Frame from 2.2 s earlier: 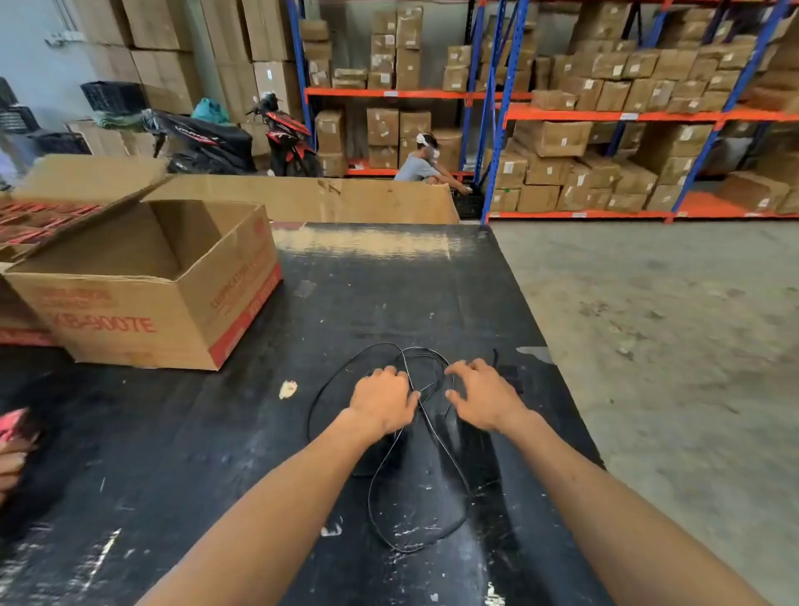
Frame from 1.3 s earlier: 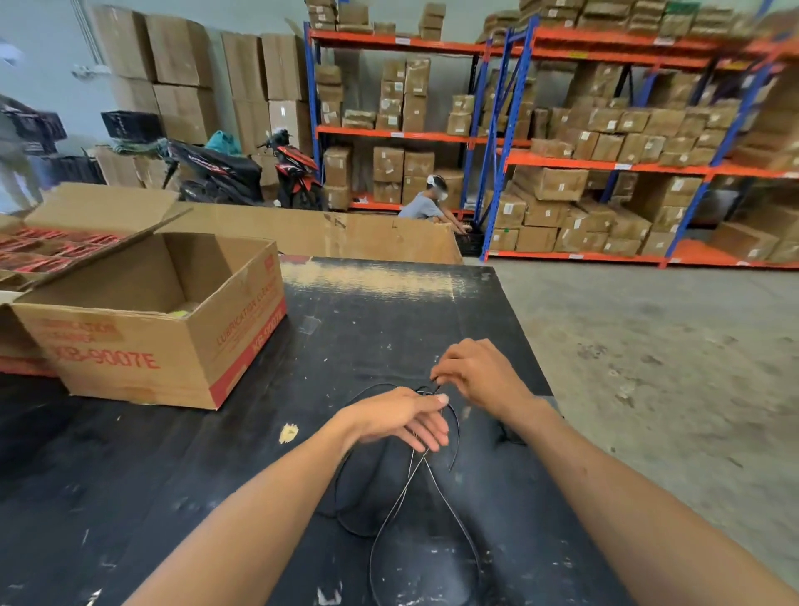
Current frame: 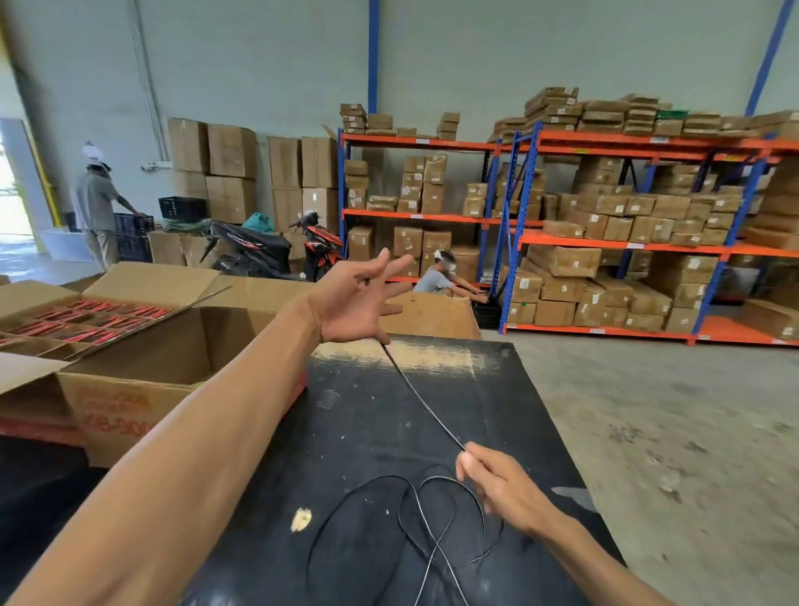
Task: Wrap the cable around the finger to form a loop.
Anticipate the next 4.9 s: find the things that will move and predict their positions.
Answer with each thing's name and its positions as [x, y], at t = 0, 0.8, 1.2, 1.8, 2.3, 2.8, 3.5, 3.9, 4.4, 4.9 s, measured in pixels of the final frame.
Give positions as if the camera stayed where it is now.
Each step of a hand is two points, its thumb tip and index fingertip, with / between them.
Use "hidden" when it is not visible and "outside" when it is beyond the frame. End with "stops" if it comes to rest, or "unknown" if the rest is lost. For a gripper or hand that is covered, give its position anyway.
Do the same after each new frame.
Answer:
black cable: [418, 506] [469, 489] [423, 469] [487, 430] [409, 381] [457, 396] [403, 322] [416, 354] [438, 348] [390, 345]
left hand: [393, 255]/[412, 262] [452, 337]/[506, 353] [374, 266]/[414, 277] [459, 349]/[501, 366] [361, 275]/[397, 282] [437, 348]/[470, 359] [372, 233]/[405, 239] [386, 306]/[422, 321] [420, 293]/[468, 304] [370, 296]/[401, 304]
right hand: [462, 457]/[466, 483] [462, 348]/[453, 348] [441, 444]/[424, 448] [471, 311]/[469, 312] [440, 413]/[426, 429] [458, 301]/[465, 307] [432, 442]/[423, 454] [493, 311]/[488, 323] [454, 366]/[443, 381] [428, 418]/[430, 430]

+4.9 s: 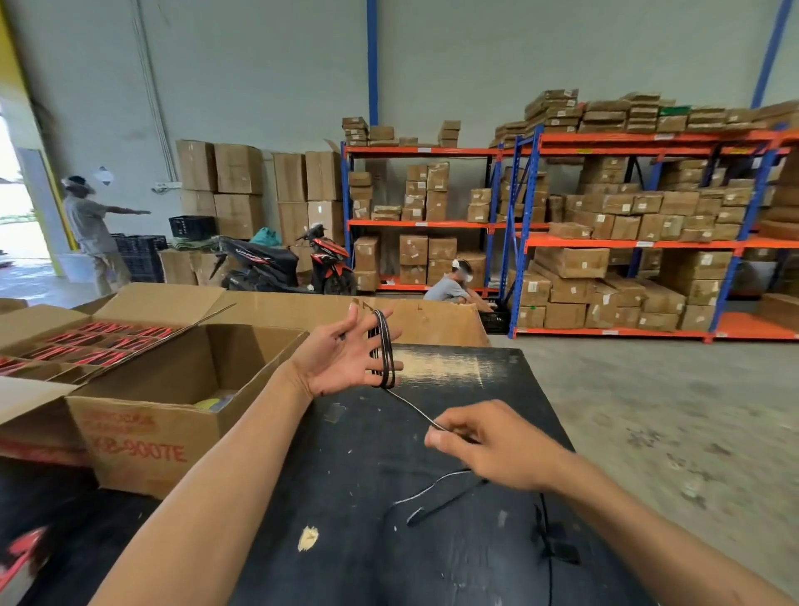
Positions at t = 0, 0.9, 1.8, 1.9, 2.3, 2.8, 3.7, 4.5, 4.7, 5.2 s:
black cable: [388, 360] [417, 388] [411, 347] [418, 339] [408, 334] [384, 392] [380, 335] [427, 393] [411, 335] [366, 350]
left hand: [368, 310]/[401, 317] [403, 332]/[457, 352] [411, 309]/[449, 303] [416, 303]/[452, 298] [406, 288]/[437, 290] [388, 353]/[417, 361] [367, 293]/[402, 290] [433, 357]/[475, 354] [409, 298]/[453, 289] [363, 315]/[392, 311]
right hand: [428, 434]/[431, 446] [432, 352]/[418, 349] [398, 390]/[413, 347] [400, 372]/[401, 354] [396, 407]/[378, 421] [434, 370]/[434, 367] [406, 427]/[392, 427] [462, 316]/[456, 322] [437, 388]/[422, 386] [440, 398]/[438, 404]

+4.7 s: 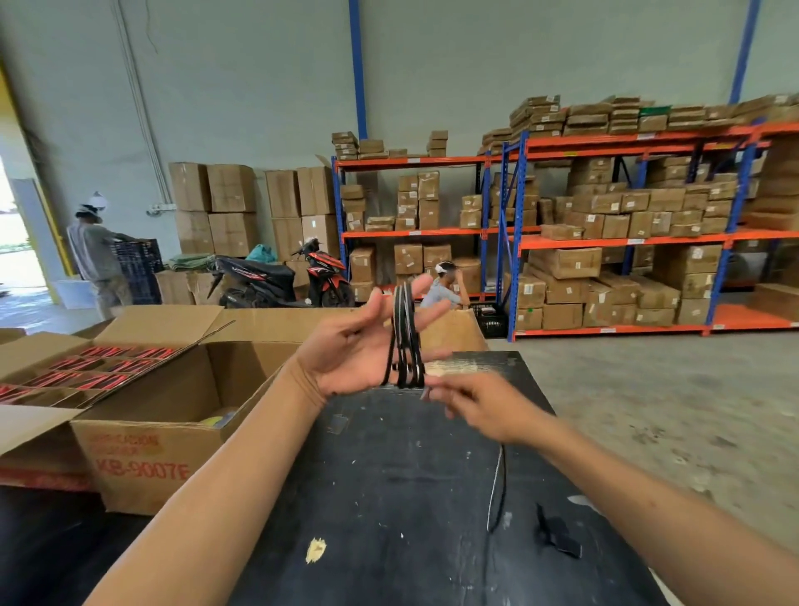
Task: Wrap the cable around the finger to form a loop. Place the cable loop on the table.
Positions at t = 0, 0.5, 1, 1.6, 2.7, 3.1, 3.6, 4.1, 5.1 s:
black cable: [404, 341] [362, 358] [425, 396] [386, 320] [406, 336] [394, 346] [411, 377] [430, 410] [426, 404]
left hand: [399, 305]/[442, 295] [358, 324]/[386, 319] [424, 362]/[461, 357] [366, 282]/[400, 273] [395, 300]/[442, 293] [382, 308]/[415, 304] [416, 335]/[441, 373] [436, 359]/[417, 403] [415, 341]/[410, 389]
right hand: [433, 392]/[418, 391] [434, 400]/[433, 406] [444, 316]/[438, 316] [412, 408]/[392, 400] [422, 390]/[405, 389] [420, 395]/[422, 398] [419, 364]/[436, 361] [452, 318]/[440, 321] [442, 364]/[419, 357]

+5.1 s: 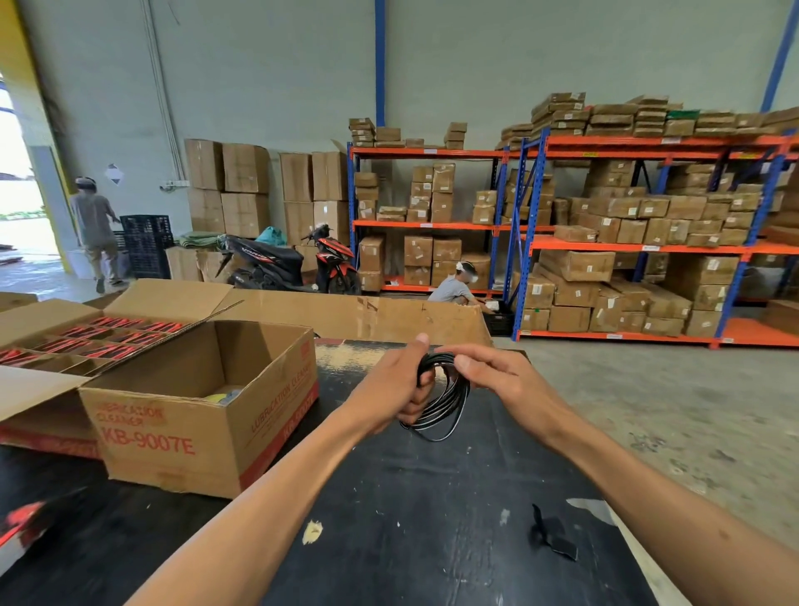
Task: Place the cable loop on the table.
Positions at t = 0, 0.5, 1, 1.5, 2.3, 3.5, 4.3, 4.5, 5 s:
black cable: [436, 396] [445, 406] [443, 414] [450, 411] [467, 415] [473, 424] [472, 405] [469, 404] [483, 420]
left hand: [429, 332]/[421, 380] [432, 349]/[433, 371] [426, 368]/[434, 376] [444, 377]/[453, 395] [457, 391]/[460, 403] [460, 393]/[463, 385] [457, 372]/[464, 386] [454, 371]/[465, 374] [471, 397]/[478, 405]
right hand: [455, 357]/[432, 349] [438, 371]/[433, 362] [440, 370]/[433, 375] [454, 367]/[451, 370] [478, 390]/[469, 368] [492, 416]/[493, 401] [476, 393]/[479, 395] [476, 391]/[473, 393] [495, 370]/[500, 400]

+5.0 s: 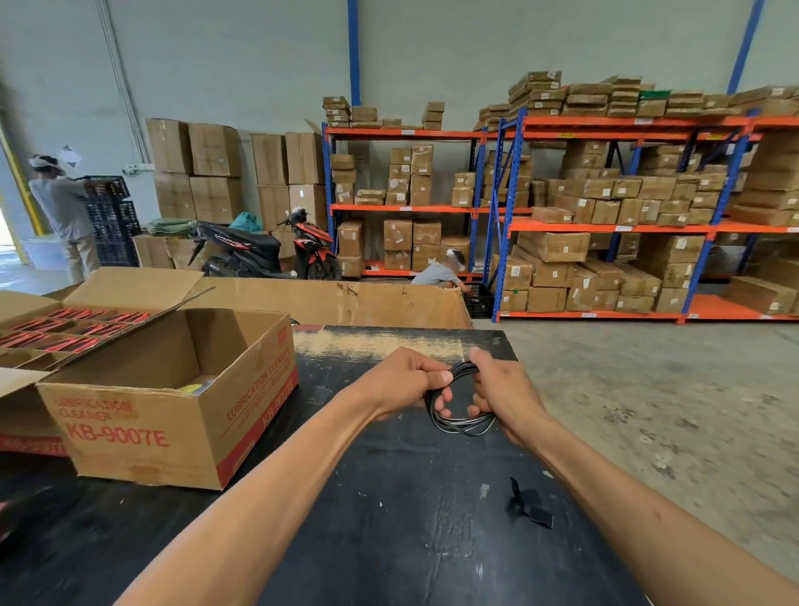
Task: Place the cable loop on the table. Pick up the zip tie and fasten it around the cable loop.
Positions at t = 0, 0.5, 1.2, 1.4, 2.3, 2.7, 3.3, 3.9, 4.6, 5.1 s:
black cable: [461, 399] [467, 406] [461, 414] [455, 419] [459, 458] [458, 465] [453, 440] [469, 432] [464, 430] [464, 442]
black strap tie: [531, 504] [531, 504] [531, 504] [531, 504] [531, 504] [518, 508] [482, 436] [465, 400] [459, 396] [471, 418]
left hand: [448, 376]/[455, 384] [462, 378]/[460, 404] [455, 390]/[460, 400] [450, 395]/[453, 401] [452, 438]/[455, 445] [450, 446]/[453, 451] [440, 423]/[447, 426] [461, 414]/[471, 431] [459, 418]/[465, 431] [462, 421]/[469, 433]
right hand: [472, 349]/[477, 379] [463, 362]/[473, 387] [463, 369]/[467, 395] [461, 364]/[466, 403] [553, 504]/[558, 517] [524, 526]/[538, 526] [477, 428]/[482, 424] [477, 419]/[482, 413] [481, 373]/[477, 380] [461, 403]/[463, 408]

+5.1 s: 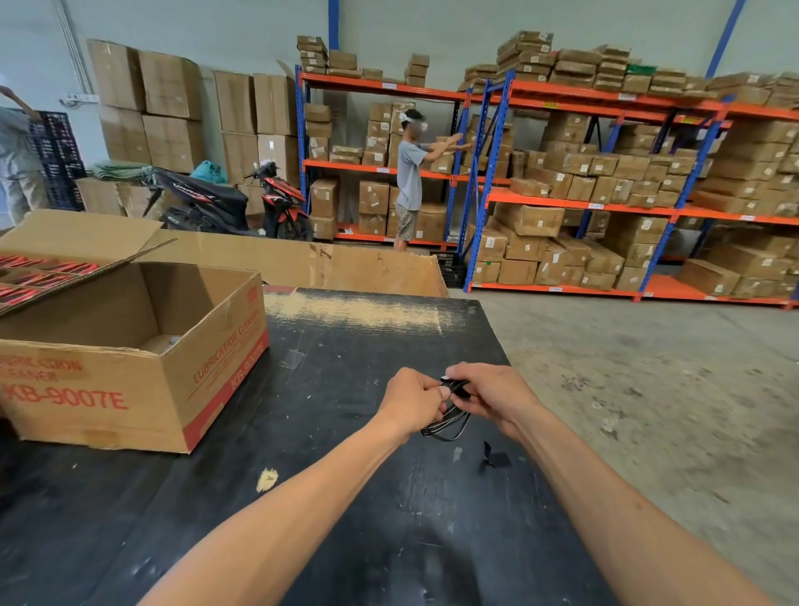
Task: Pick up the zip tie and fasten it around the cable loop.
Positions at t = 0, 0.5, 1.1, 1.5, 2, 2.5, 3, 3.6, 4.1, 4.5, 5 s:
black cable: [446, 410] [441, 410] [431, 410] [437, 404] [436, 408] [434, 419] [424, 404] [442, 380] [435, 404] [443, 415] [446, 413]
black strap tie: [457, 387] [449, 384] [435, 380] [442, 373] [444, 379] [445, 390] [455, 399] [477, 400] [453, 441] [462, 454] [467, 448]
left hand: [443, 389]/[451, 402] [439, 391]/[441, 397] [423, 386]/[431, 403] [433, 368]/[436, 389] [435, 374]/[419, 399] [431, 395]/[437, 406] [421, 376]/[430, 371] [419, 361]/[431, 354] [432, 371]/[442, 366] [438, 376]/[441, 381] [449, 379]/[450, 381]
right hand: [445, 371]/[445, 376] [457, 400]/[453, 379] [438, 387]/[435, 378] [446, 381]/[451, 378] [458, 384]/[452, 382] [454, 392]/[445, 389] [447, 390]/[444, 374] [456, 386]/[455, 391] [453, 370]/[439, 362] [448, 380]/[454, 409] [466, 391]/[453, 374]

